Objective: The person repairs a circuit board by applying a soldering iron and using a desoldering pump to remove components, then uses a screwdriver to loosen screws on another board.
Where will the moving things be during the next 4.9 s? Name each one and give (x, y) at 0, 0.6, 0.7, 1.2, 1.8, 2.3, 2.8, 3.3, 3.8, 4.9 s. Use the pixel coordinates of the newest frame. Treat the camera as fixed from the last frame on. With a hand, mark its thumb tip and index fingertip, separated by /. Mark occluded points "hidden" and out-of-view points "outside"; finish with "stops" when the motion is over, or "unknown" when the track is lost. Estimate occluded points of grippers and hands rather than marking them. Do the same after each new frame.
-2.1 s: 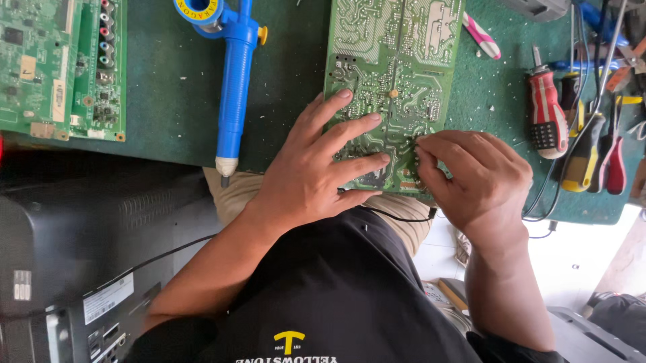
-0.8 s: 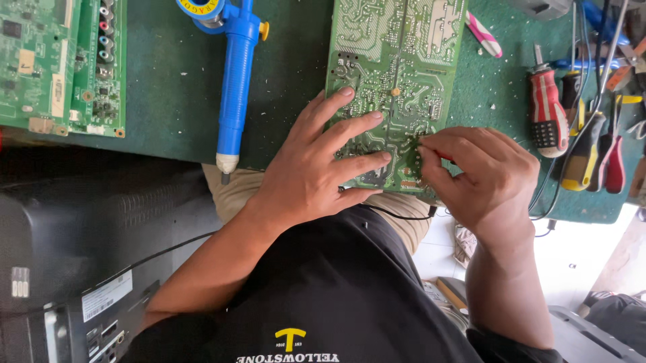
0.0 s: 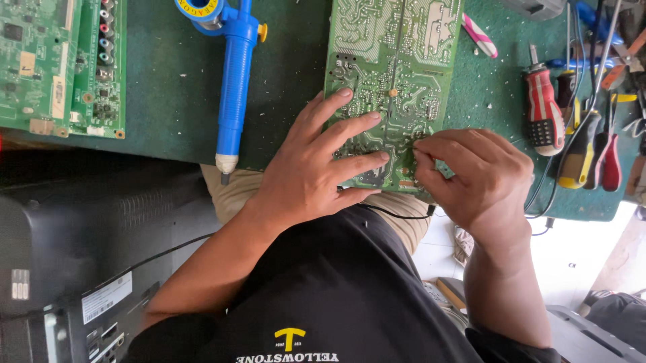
teal-handled soldering iron: hidden hidden hidden hidden outside outside outside (533, 223) (506, 217) (487, 221)
left hand: (375, 196)/(384, 164) (376, 195)/(385, 162) (375, 195)/(385, 164) (381, 193)/(390, 162) (381, 200)/(387, 167) (388, 204)/(393, 168) (382, 205)/(389, 177) (400, 233)/(395, 212) (382, 178)/(437, 137) (382, 180)/(451, 150)
right hand: (428, 148)/(420, 156) (432, 141)/(426, 151) (425, 144)/(422, 152) (500, 79)/(501, 76) outside outside outside (579, 252)/(557, 238) (540, 249)/(530, 232) (494, 253)/(507, 247)

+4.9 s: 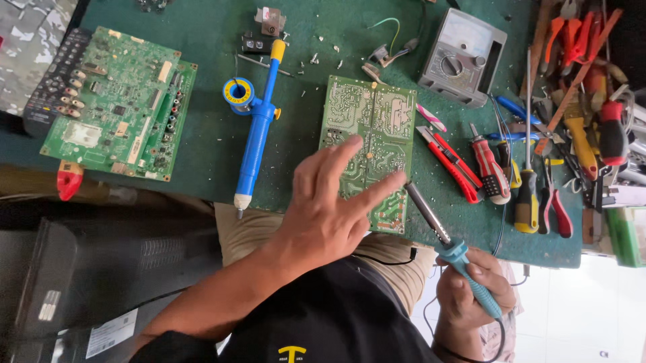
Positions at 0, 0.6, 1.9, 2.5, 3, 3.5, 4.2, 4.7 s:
blue and yellow solder wire spool: (239, 95) (239, 95) (239, 95) (247, 94) (273, 163) (365, 234) (343, 190) (344, 190)
teal-handled soldering iron: (454, 254) (450, 252) (486, 223) (505, 231) (524, 239) (444, 242) stops
left hand: (358, 210)/(399, 181) (345, 193)/(380, 166) (363, 190)/(329, 189) (246, 119)/(250, 88) (286, 176)/(274, 147) (388, 244)/(386, 241) (360, 193)/(355, 180) (359, 193)/(355, 181)
right hand: (463, 283)/(474, 277) (447, 277)/(461, 282) (512, 243)/(501, 240) unknown

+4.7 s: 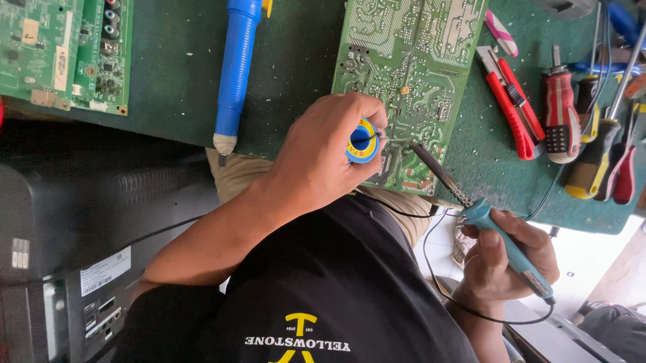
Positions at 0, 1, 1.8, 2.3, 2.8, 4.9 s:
blue desoldering pump with yellow plunger: (238, 48) (238, 48) (238, 48) (238, 48) (241, 12) hidden
blue and yellow solder wire spool: (362, 142) (365, 142) (364, 142) (321, 97) (300, 71) (300, 71)
teal-handled soldering iron: (478, 214) (475, 215) (473, 216) (481, 219) (584, 228) (607, 212)
left hand: (382, 146)/(380, 133) (383, 148)/(383, 134) (383, 146)/(382, 133) (358, 98)/(337, 76) (265, 39)/outside unknown
right hand: (495, 238)/(500, 223) (490, 239)/(498, 224) (483, 238)/(491, 225) (493, 242)/(500, 228) (601, 266)/(598, 251) (599, 244)/(594, 211)

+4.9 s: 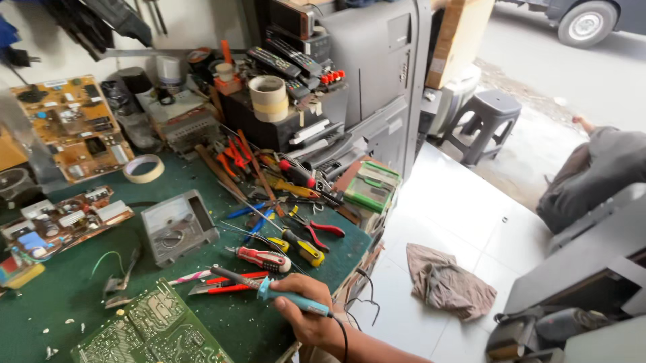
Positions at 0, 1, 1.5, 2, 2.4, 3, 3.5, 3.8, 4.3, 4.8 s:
teal-handled soldering iron: (268, 290) outside (286, 334) (269, 351) (274, 355) (271, 353) (265, 356) (265, 357) (265, 357) (323, 295)
right hand: (281, 303)/(273, 292) outside (299, 338)/(302, 329) (282, 351)/(285, 344) (287, 355)/(290, 348) (285, 356)/(286, 346) (280, 360)/(280, 349) (279, 361)/(279, 352) (279, 361)/(279, 350) (342, 297)/(341, 290)

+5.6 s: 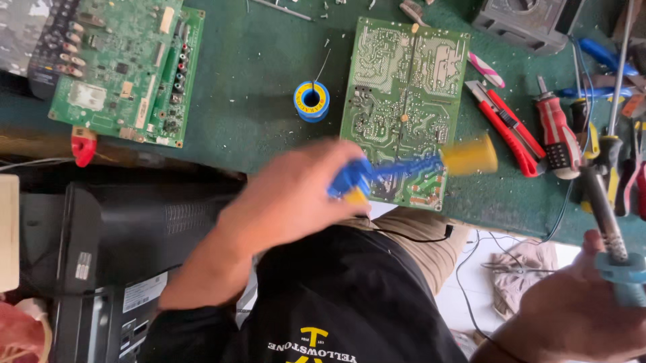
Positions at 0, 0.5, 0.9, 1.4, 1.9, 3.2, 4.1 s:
blue desoldering pump with yellow plunger: (353, 178) (301, 109) (347, 164) (361, 162) (363, 162) (348, 145) (249, 96)
blue and yellow solder wire spool: (311, 102) (328, 127) (364, 189) (374, 189) (377, 188) (367, 170) (292, 112)
teal-handled soldering iron: (622, 270) (540, 250) (486, 242) (476, 235) stops
left hand: (365, 219)/(361, 173) (337, 142)/(320, 108) (373, 208)/(362, 159) (385, 207)/(373, 158) (387, 206)/(375, 158) (378, 187)/(358, 140) (303, 105)/(252, 79)
right hand: outside (577, 290)/(564, 267) (503, 265)/(508, 253) (490, 257)/(498, 246) stops

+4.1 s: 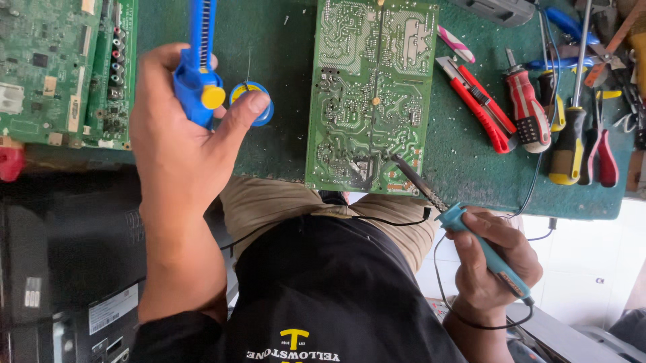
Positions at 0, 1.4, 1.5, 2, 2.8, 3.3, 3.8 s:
blue desoldering pump with yellow plunger: (198, 89) (294, 66) (320, 77) (364, 98) (386, 106) stops
left hand: (262, 97)/(199, 69) (254, 99)/(289, 9) (294, 128)/(320, 27) (376, 159)/(377, 59) (400, 169)/(399, 69) stops

